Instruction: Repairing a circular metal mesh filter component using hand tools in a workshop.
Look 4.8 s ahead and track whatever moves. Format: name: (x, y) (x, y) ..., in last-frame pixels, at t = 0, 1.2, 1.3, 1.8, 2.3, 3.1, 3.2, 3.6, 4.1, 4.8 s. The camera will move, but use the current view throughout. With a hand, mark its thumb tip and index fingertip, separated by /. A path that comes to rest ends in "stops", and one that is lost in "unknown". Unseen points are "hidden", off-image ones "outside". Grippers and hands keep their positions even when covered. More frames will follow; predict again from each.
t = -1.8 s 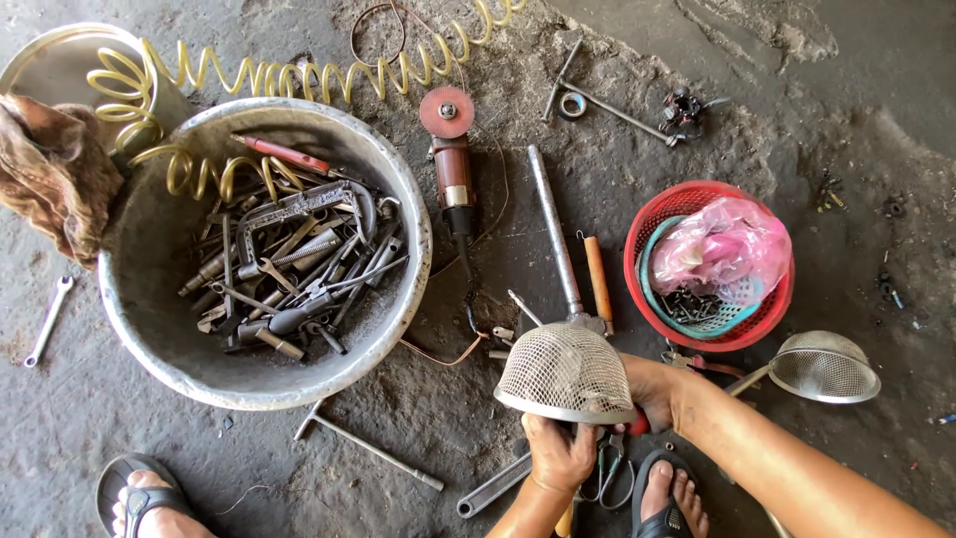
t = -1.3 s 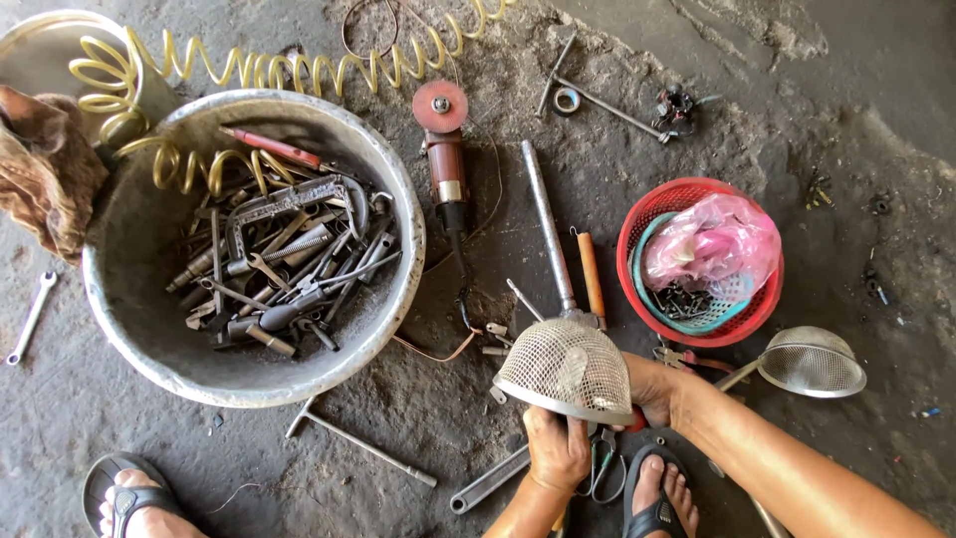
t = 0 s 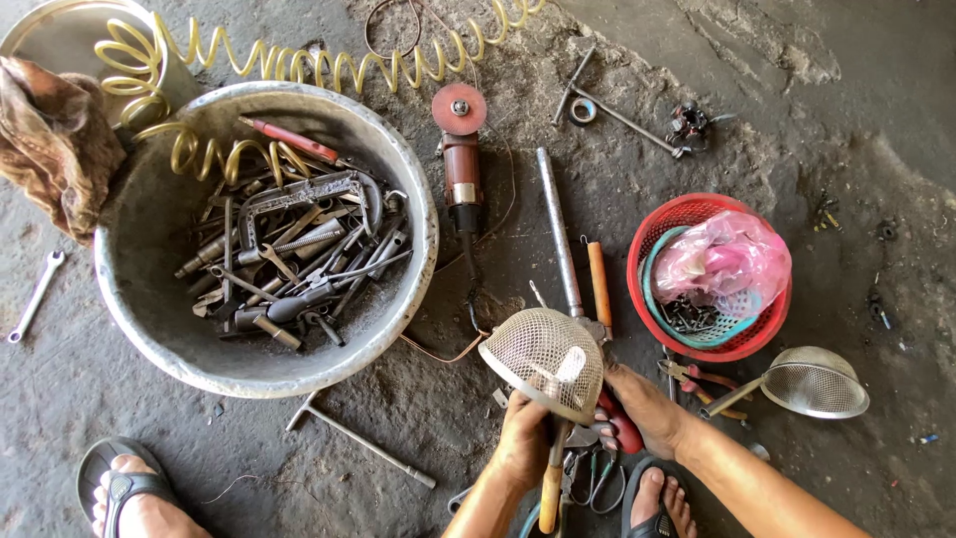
metal mesh strainer with wooden handle: (547, 369) (534, 363) (536, 362) (555, 356) (572, 345) (575, 344) (574, 344) (573, 347) (550, 354) (516, 382)
long red-handled screwdriver: (606, 403) (594, 410) (595, 410) (613, 397) (622, 396) (626, 380) (626, 380) (620, 400) (625, 366) (606, 391)
left hand: (552, 397)/(561, 376) (541, 375)/(557, 366) (540, 372)/(552, 360) (553, 380)/(525, 341) (601, 353)/(584, 270) (590, 370)/(573, 304) (591, 366)/(572, 302) (598, 363)/(557, 283) (521, 391)/(494, 312) (552, 373)/(561, 371)
right hand: (601, 361)/(584, 390) (579, 380)/(572, 392) (579, 384)/(572, 388) (595, 374)/(587, 382) (603, 359)/(593, 377) (600, 357)/(591, 362) (600, 359)/(593, 363) (599, 366)/(589, 374) (597, 381)/(595, 375) (576, 412)/(572, 395)

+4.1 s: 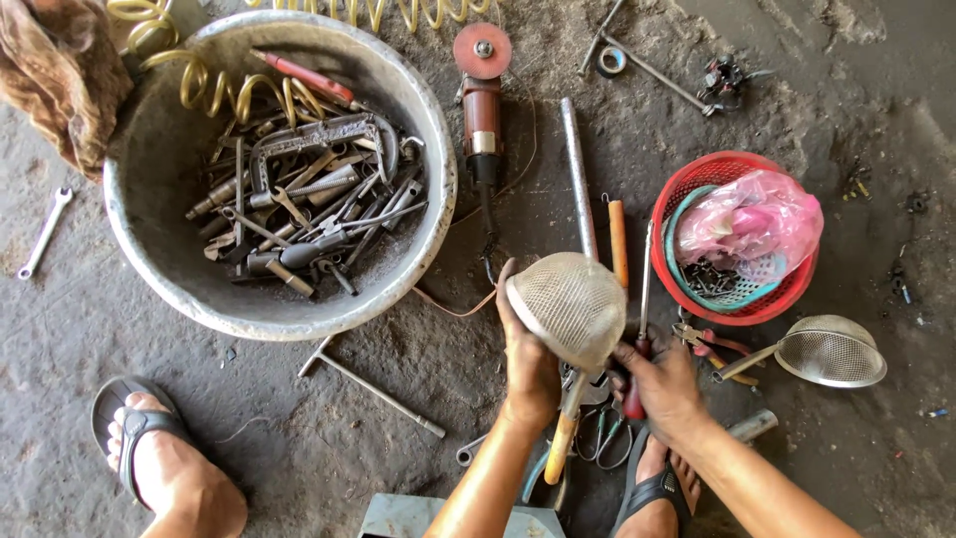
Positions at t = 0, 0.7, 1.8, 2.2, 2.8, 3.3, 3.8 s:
metal mesh strainer with wooden handle: (569, 314) (528, 344) (486, 338) (492, 340) (498, 337) (510, 330) (494, 316)
long red-handled screwdriver: (642, 332) (623, 355) (645, 446) (640, 451) (636, 444) (647, 441) (650, 439)
left hand: (539, 349)/(511, 269) (566, 336)/(574, 335) (510, 340)/(541, 350) (516, 340)/(548, 350) (527, 336)/(551, 348) (560, 377)/(561, 343) (552, 360)/(539, 340)
right hand: (613, 346)/(610, 340) (589, 375)/(586, 358) (670, 490)/(659, 439) (662, 488)/(656, 443) (667, 485)/(663, 445) (667, 475)/(662, 438) (667, 474)/(666, 437)

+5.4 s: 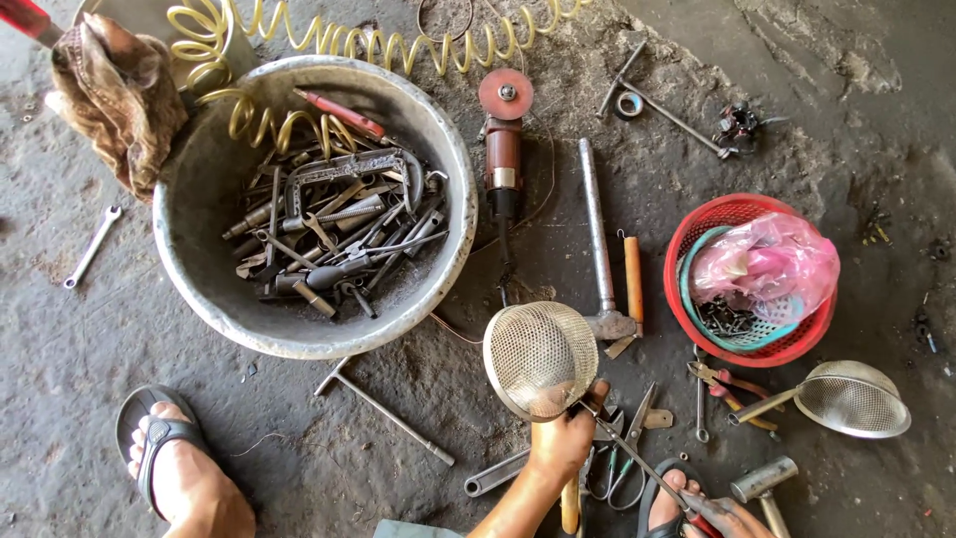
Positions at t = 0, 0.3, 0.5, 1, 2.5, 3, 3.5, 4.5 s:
metal mesh strainer with wooden handle: (541, 363) (546, 366) (547, 365) (519, 357) (481, 307) (517, 312) (525, 316) (560, 324)
long red-handled screwdriver: hidden (689, 486) (707, 463) (686, 404) (593, 453) stops
green-handled pliers: (583, 493) (583, 493) (583, 493) (583, 493) hidden hidden (599, 424) (634, 434)
left hand: (601, 386)/(600, 393) (605, 389)/(604, 395) (606, 392)/(604, 391) (591, 386)/(591, 407) (570, 364)/(560, 344) (581, 392)/(572, 357) (581, 399)/(584, 350) (581, 399)/(595, 365)

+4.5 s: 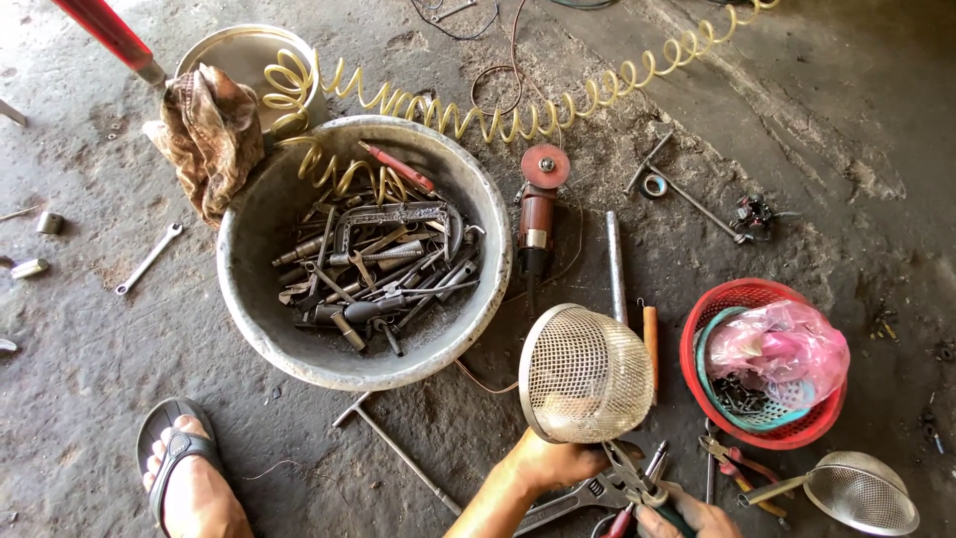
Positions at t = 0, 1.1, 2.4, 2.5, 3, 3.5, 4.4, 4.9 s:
metal mesh strainer with wooden handle: (586, 377) (585, 363) (571, 363) (573, 367) (561, 371) (559, 371) (535, 357) (536, 360)
green-handled pliers: (650, 496) (659, 475) (619, 451) (623, 449) (614, 448) (595, 529) (580, 529) (580, 529)
left hand: (602, 451)/(616, 419) (623, 439)/(626, 415) (609, 443)/(614, 410) (611, 444)/(613, 409) (609, 417)/(611, 402) (609, 412)/(601, 401) (592, 392)/(585, 383) (594, 396)/(586, 386)
right hand: (642, 507)/(642, 490) (660, 504)/(657, 492) (650, 470)/(646, 496) (656, 465)/(646, 499) (662, 476)/(651, 495) (605, 516)/(616, 516) unknown

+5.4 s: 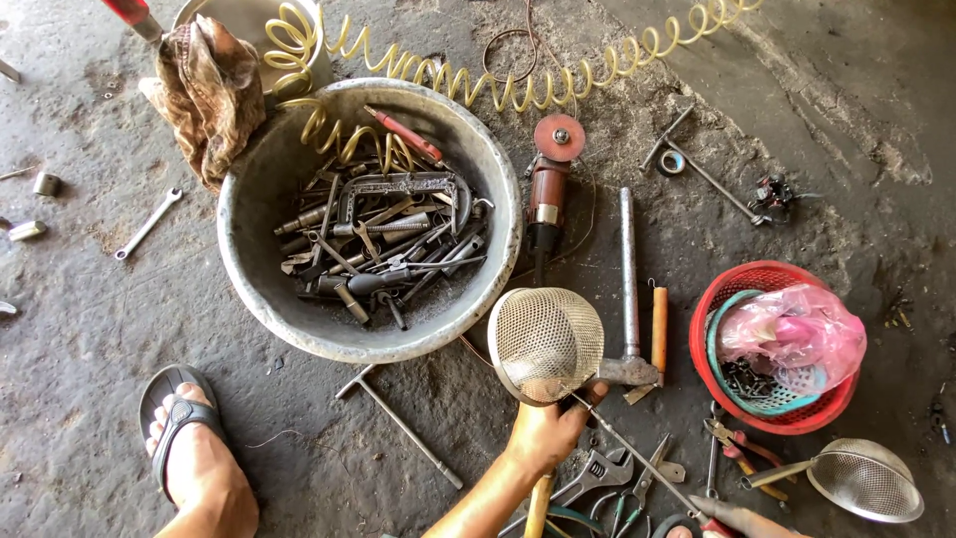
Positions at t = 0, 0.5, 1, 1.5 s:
right hand: outside/(704, 509) (716, 510)/(705, 518) outside/(692, 509) (719, 533)/(710, 508)

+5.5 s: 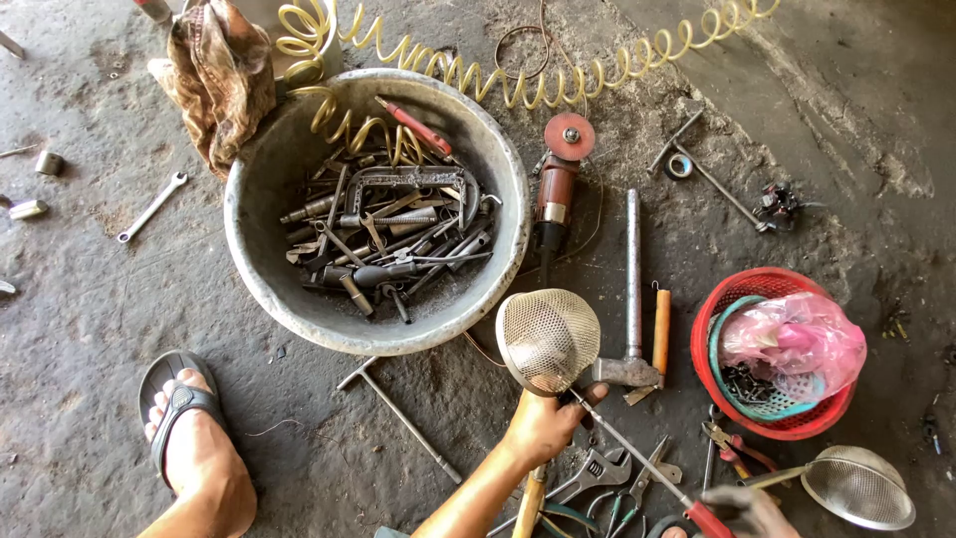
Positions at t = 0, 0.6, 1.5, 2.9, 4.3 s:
metal mesh strainer with wooden handle: (548, 345) (530, 329) (543, 332) (567, 336) (563, 343)
long red-handled screwdriver: (665, 481) (643, 457) (657, 466) (671, 472) (660, 461)
left hand: (606, 389)/(594, 382) (591, 373)/(574, 370) (604, 386)/(581, 374) (590, 410)/(576, 411) (580, 368)/(586, 402)
right hand: (716, 532)/(724, 506) (697, 503)/(683, 493) (691, 506)/(707, 485) (711, 509)/(722, 485) (724, 506)/(730, 492)

